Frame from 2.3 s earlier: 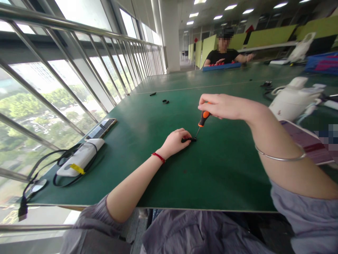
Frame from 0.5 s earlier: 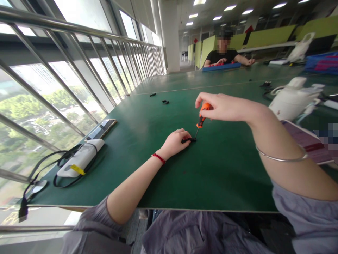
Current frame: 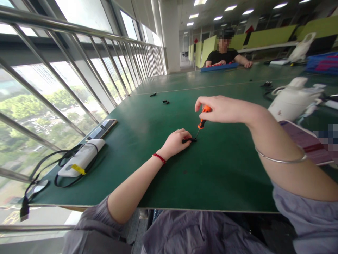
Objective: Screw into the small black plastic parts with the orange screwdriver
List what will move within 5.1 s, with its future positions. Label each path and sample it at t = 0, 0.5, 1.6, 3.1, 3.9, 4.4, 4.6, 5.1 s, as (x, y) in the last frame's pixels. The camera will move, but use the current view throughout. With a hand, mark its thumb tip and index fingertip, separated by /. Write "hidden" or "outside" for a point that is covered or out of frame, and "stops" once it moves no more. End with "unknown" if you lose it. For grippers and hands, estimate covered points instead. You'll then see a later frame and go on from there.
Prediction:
right hand: (200, 115)/(198, 114) (200, 117)/(199, 115) (199, 117)/(199, 110) (196, 111)/(203, 115) (194, 108)/(203, 114) (197, 109)/(204, 114) (202, 115)/(202, 112) (199, 113)/(201, 112)

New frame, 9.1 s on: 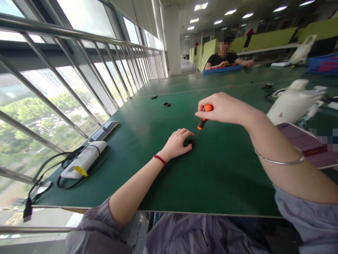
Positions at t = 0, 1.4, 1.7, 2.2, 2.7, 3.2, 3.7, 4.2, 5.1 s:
orange and black screwdriver: (203, 122) (202, 122) (204, 121) (210, 126) (208, 126) (210, 131) (208, 131) (209, 130) (211, 131)
right hand: (198, 116)/(203, 119) (198, 117)/(202, 117) (197, 114)/(205, 117) (208, 117)/(213, 120) (204, 122)/(209, 125) (204, 125)/(208, 127) (202, 127)/(205, 127) (202, 126)/(205, 124) (203, 125)/(205, 123)

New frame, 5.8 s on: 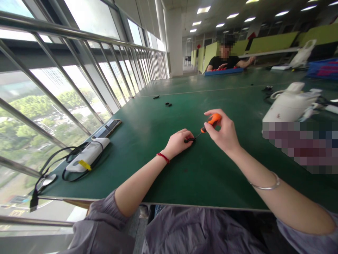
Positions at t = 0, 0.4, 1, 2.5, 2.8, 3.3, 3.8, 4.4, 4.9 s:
right hand: (204, 124)/(205, 119) (204, 123)/(205, 124) (203, 126)/(204, 118) (203, 126)/(206, 114) (202, 125)/(203, 124) (202, 125)/(204, 127) (204, 125)/(204, 124) (203, 127)/(203, 120) (202, 127)/(202, 124)

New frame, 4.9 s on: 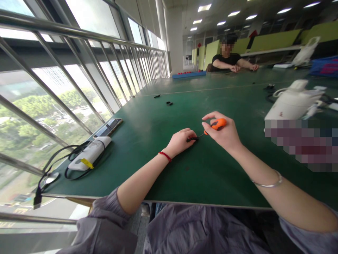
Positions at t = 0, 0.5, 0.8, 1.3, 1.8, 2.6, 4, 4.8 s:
right hand: (203, 125)/(204, 122) (203, 124)/(205, 127) (204, 125)/(206, 115) (206, 124)/(208, 112) (205, 124)/(208, 111) (203, 124)/(204, 123) (203, 125)/(203, 125) (203, 126)/(205, 117)

